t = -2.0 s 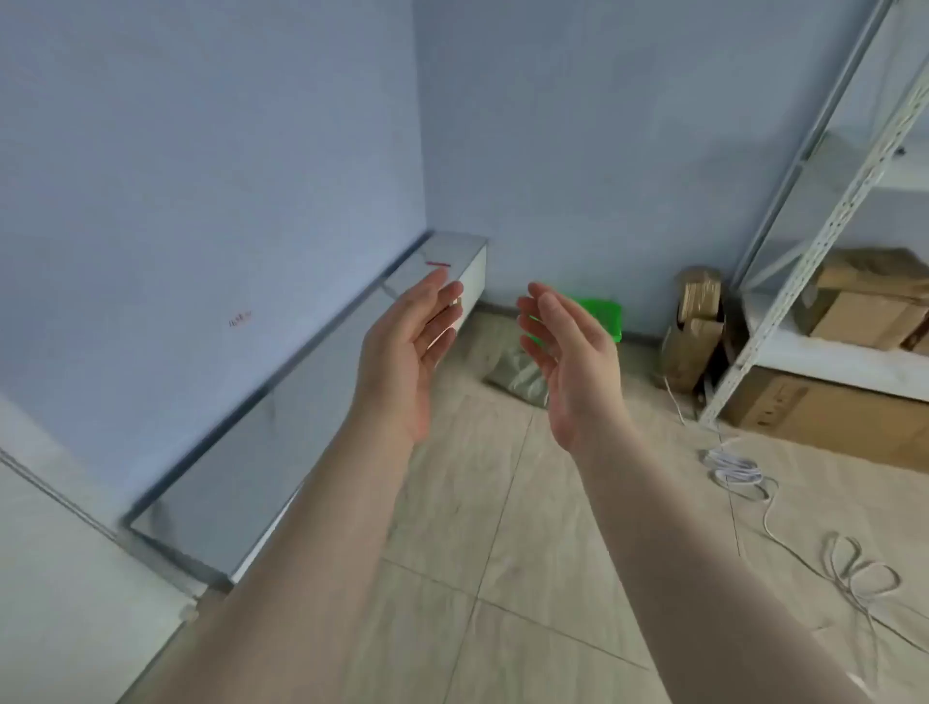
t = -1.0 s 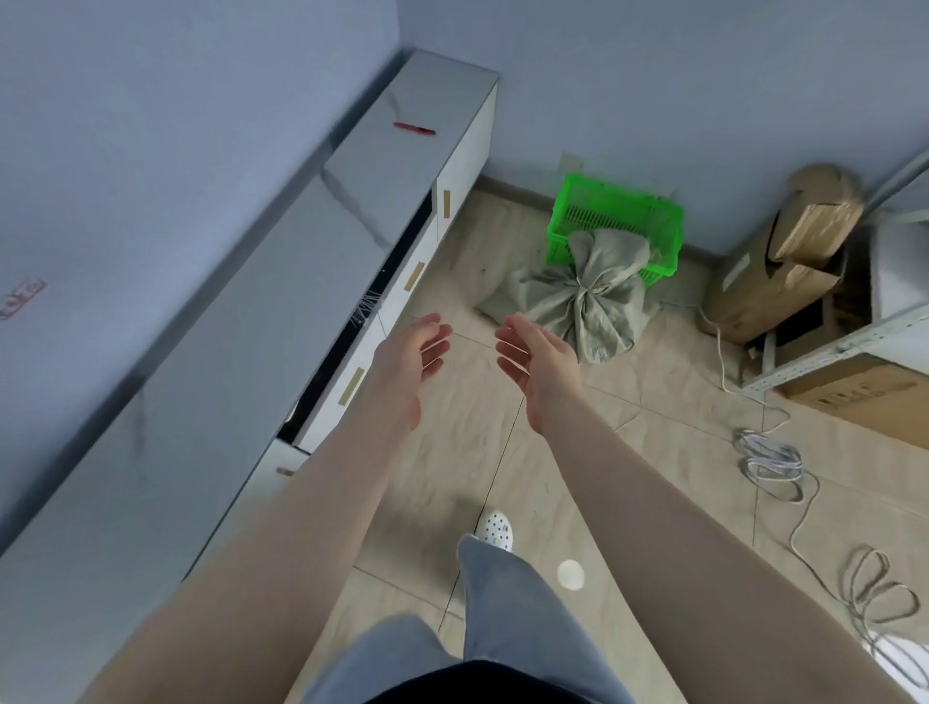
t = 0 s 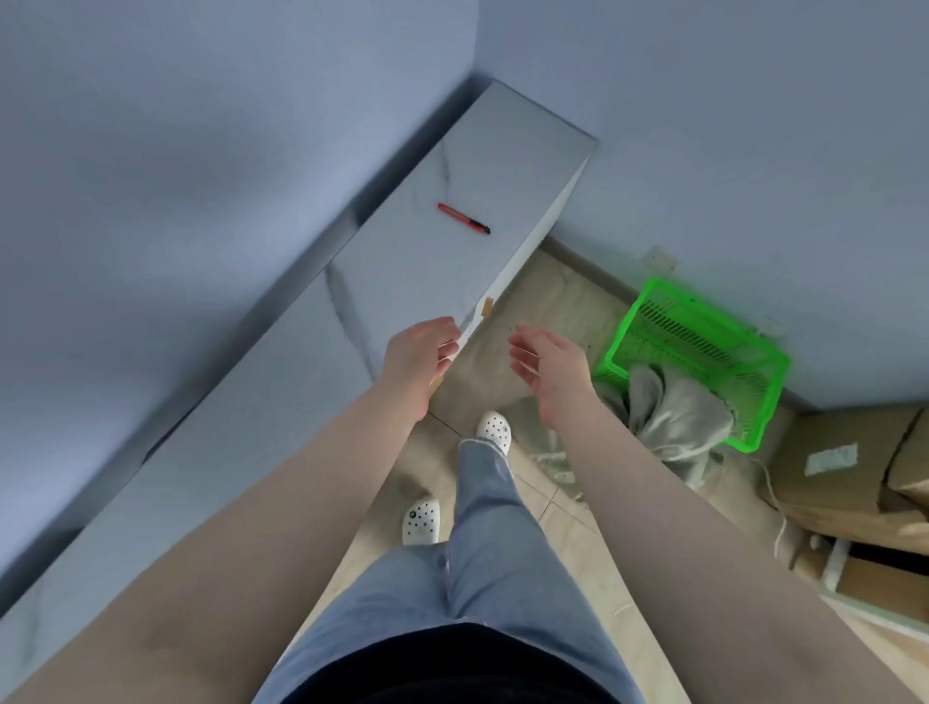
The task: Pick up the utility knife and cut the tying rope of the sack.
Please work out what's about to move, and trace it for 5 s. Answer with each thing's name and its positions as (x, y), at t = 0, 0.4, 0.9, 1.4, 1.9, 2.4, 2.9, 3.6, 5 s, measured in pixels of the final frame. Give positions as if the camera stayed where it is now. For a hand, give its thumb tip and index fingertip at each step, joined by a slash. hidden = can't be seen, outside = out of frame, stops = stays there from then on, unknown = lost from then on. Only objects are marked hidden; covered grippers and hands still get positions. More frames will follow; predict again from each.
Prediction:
red utility knife: (464, 219) (464, 219) (464, 219) (459, 213) (517, 193) (692, 320) (783, 434) (700, 488) (869, 423)
gray-green woven sack: (660, 431) (660, 431) (660, 431) (660, 431) (660, 431) (660, 431) (660, 431) (660, 431) (808, 445)
left hand: (453, 334)/(460, 327) (456, 228)/(457, 227) (449, 199)/(431, 209) (456, 210)/(440, 209) (514, 191)/(517, 192) (684, 314)/(693, 316) (776, 428)/(779, 432) (664, 448)/(641, 434) (838, 443)/(789, 392)
right hand: (518, 327)/(516, 329) (510, 218)/(509, 227) (479, 203)/(489, 206) (468, 226)/(472, 220) (522, 208)/(514, 200) (691, 326)/(679, 333) (784, 437)/(767, 449) (702, 493)/(692, 495) (860, 424)/(851, 431)

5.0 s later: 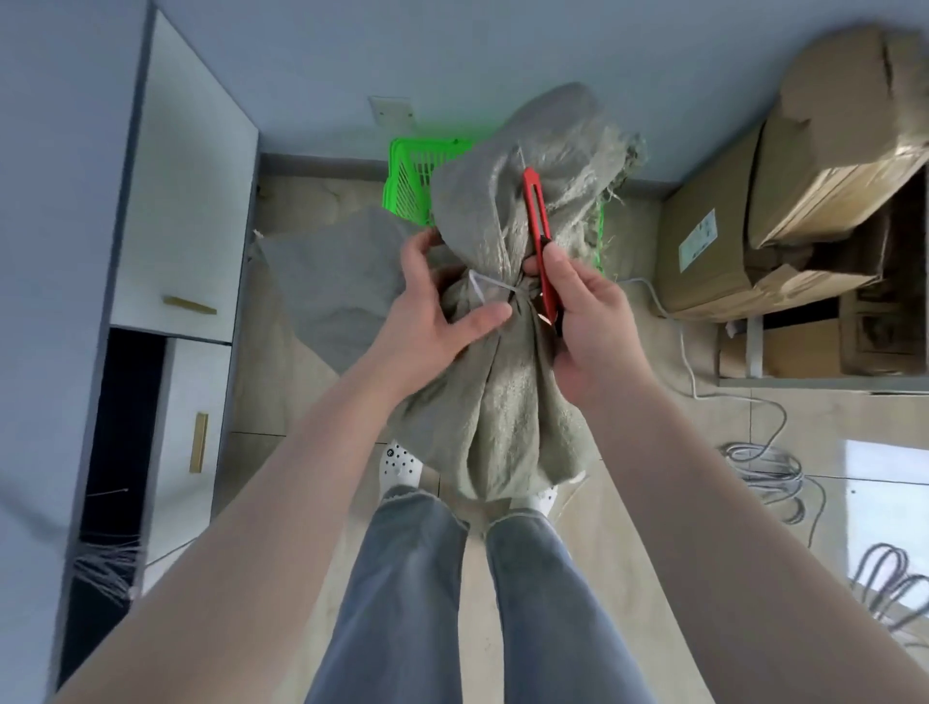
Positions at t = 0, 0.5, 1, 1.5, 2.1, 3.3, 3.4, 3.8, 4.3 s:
red utility knife: (541, 244) (605, 204) (552, 305) (557, 286) (565, 286) (553, 288) (551, 279) (551, 268) (549, 288)
gray-green woven sack: (486, 327) (495, 324) (485, 324) (496, 329) (472, 322) (423, 344) stops
left hand: (510, 305)/(454, 247) (506, 243)/(495, 249) (508, 243)/(502, 248) (526, 247)/(524, 261) (516, 265)/(517, 292) (509, 252)/(505, 296) (512, 251)/(507, 297) (519, 248)/(515, 292) (513, 265)/(507, 307)
right hand: (541, 249)/(521, 274) (613, 220)/(587, 238) (568, 320)/(530, 335) (565, 299)/(542, 311) (569, 292)/(558, 323) (558, 287)/(549, 320) (556, 281)/(545, 314) (557, 272)/(542, 307) (555, 295)/(543, 327)

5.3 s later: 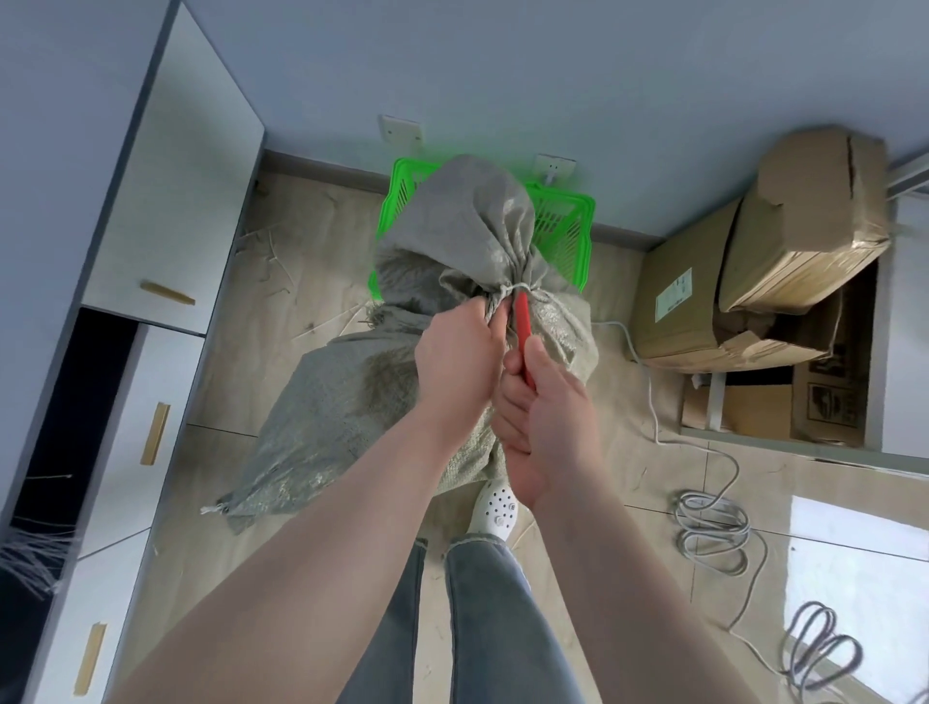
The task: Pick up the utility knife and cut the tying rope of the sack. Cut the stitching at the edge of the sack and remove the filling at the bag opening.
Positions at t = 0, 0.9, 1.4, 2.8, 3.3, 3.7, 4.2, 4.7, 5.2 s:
red utility knife: (523, 331) (649, 226) (550, 300) (544, 281) (583, 263) (575, 294) (554, 278) (535, 264) (546, 252)
gray-green woven sack: (404, 363) (449, 431) (403, 383) (468, 359) (493, 335) (491, 334) (517, 385) (456, 384) (463, 379)
left hand: (499, 294)/(486, 337) (441, 374)/(433, 414) (473, 381)/(465, 372) (413, 339)/(431, 340) (500, 283)/(462, 300) (484, 273)/(512, 275) (513, 351)/(530, 304) (486, 262)/(473, 256) (460, 269)/(432, 250)
right hand: (531, 338)/(513, 367) (658, 229)/(640, 264) (519, 297)/(525, 330) (499, 289)/(499, 305) (498, 262)/(521, 272) (501, 301)/(521, 270) (537, 312)/(499, 311) (483, 272)/(498, 289) (466, 276)/(509, 273)

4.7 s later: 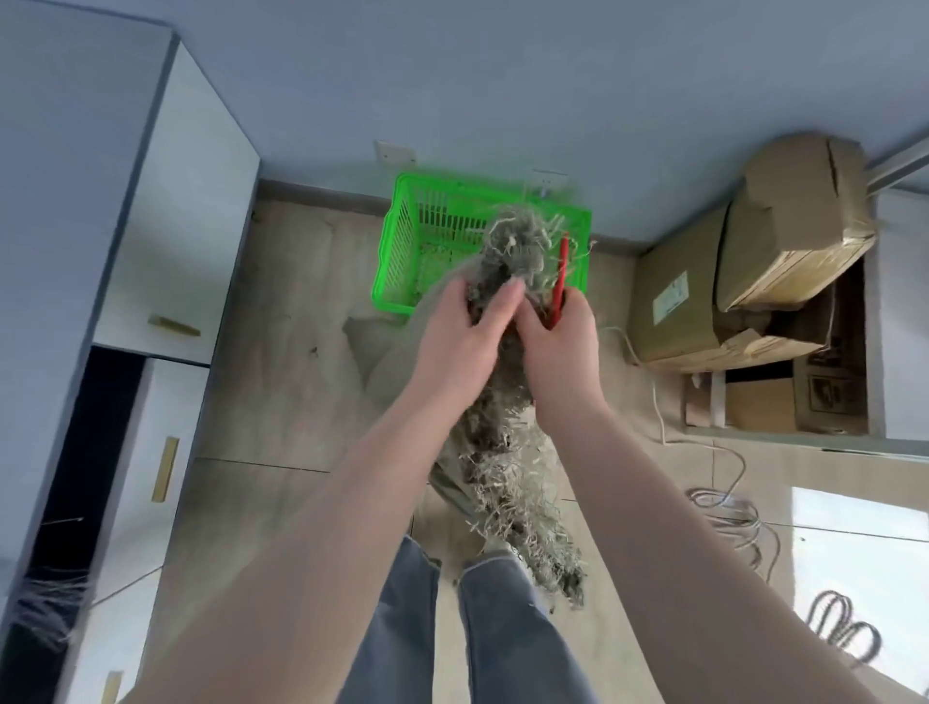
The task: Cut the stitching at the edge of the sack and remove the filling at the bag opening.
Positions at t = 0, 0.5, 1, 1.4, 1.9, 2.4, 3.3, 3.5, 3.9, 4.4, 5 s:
red utility knife: (560, 279) (569, 266) (568, 278) (585, 268) (600, 254) (591, 256) (579, 247) (571, 257) (549, 292) (508, 326) (547, 290)
gray-green woven sack: (491, 399) (497, 394) (488, 370) (496, 379) (497, 382) (496, 381) (496, 382) (488, 380) (483, 376) (476, 382) (484, 401)
left hand: (516, 279)/(497, 274) (491, 288)/(460, 270) (477, 290)/(491, 280) (467, 332)/(480, 276) (452, 324)/(485, 241) (435, 319)/(494, 305) (487, 301)/(484, 251) (450, 273)/(433, 259) (466, 290)/(433, 260) (470, 305)/(434, 247) (472, 307)/(480, 324)
right hand: (511, 289)/(525, 304) (495, 294)/(532, 288) (497, 325)/(539, 297) (529, 318)/(557, 289) (541, 269)/(571, 277) (531, 284)/(555, 278) (522, 270)/(546, 274) (499, 299)/(543, 286) (564, 308)/(556, 355) (524, 329)/(516, 381) (559, 278)/(552, 329)

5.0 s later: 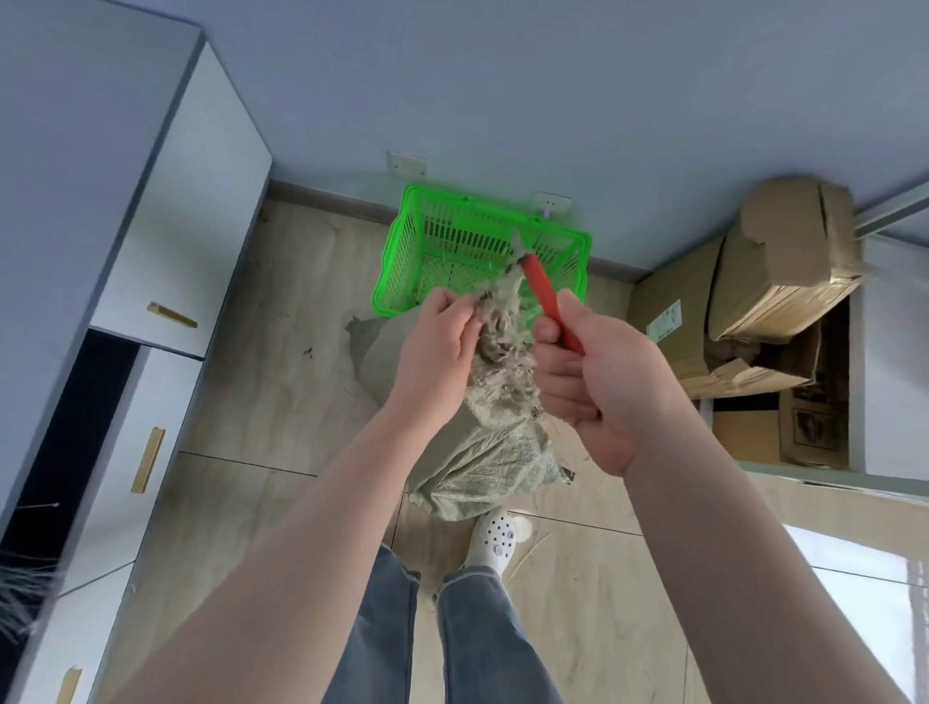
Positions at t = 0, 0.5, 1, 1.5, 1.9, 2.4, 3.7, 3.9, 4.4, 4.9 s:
red utility knife: (549, 300) (619, 341) (544, 237) (568, 268) (579, 261) (582, 241) (590, 239) (542, 269) (596, 256) (541, 303)
gray-green woven sack: (479, 406) (477, 393) (480, 387) (483, 399) (485, 377) (486, 383) (487, 391) (480, 383) (491, 382) (475, 376)
left hand: (474, 314)/(480, 332) (438, 279)/(445, 282) (447, 279)/(462, 230) (489, 294)/(472, 306) (459, 302)/(471, 295) (453, 286)/(471, 309) (510, 283)/(465, 284) (449, 254)/(444, 282) (487, 300)/(483, 285) (449, 294)/(453, 261)
right hand: (561, 290)/(552, 337) (636, 329)/(628, 383) (492, 299)/(521, 263) (520, 295)/(542, 293) (518, 291)/(552, 282) (519, 262)/(547, 259) (519, 254)/(552, 261) (474, 319)/(517, 290) (522, 293)/(546, 279) (551, 329)/(540, 372)

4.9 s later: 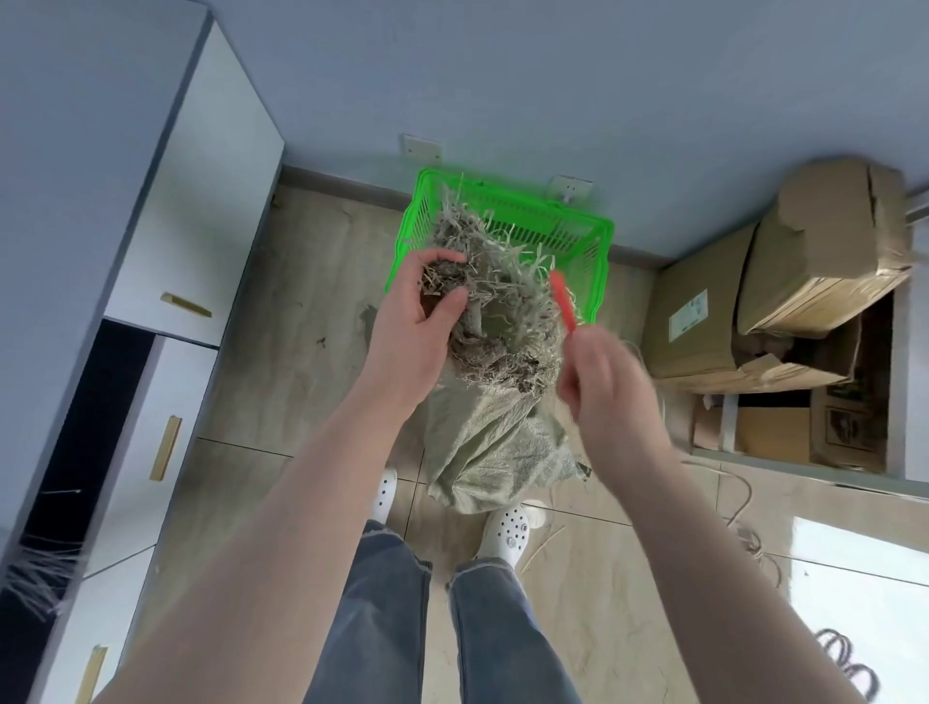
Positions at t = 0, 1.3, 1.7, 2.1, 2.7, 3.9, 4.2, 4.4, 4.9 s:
red utility knife: (563, 302) (613, 216) (588, 262) (609, 262) (594, 289) (660, 229) (557, 284) (575, 295) (644, 266)
gray-green woven sack: (491, 377) (470, 420) (482, 389) (489, 388) (487, 398) (481, 418) (488, 422) (484, 390) (494, 367)
left hand: (464, 290)/(468, 254) (436, 340)/(437, 338) (432, 301)/(406, 263) (429, 310)/(442, 264) (466, 323)/(464, 319) (444, 347)/(447, 356) (479, 341)/(466, 324) (436, 322)/(436, 302) (357, 269)/(331, 244)
right hand: (574, 330)/(560, 376) (612, 196)/(596, 258) (526, 297)/(568, 297) (536, 283)/(573, 281) (591, 323)/(576, 362) (651, 240)/(644, 299) (514, 295)/(533, 327) (547, 338)/(559, 326) (600, 289)/(608, 294)

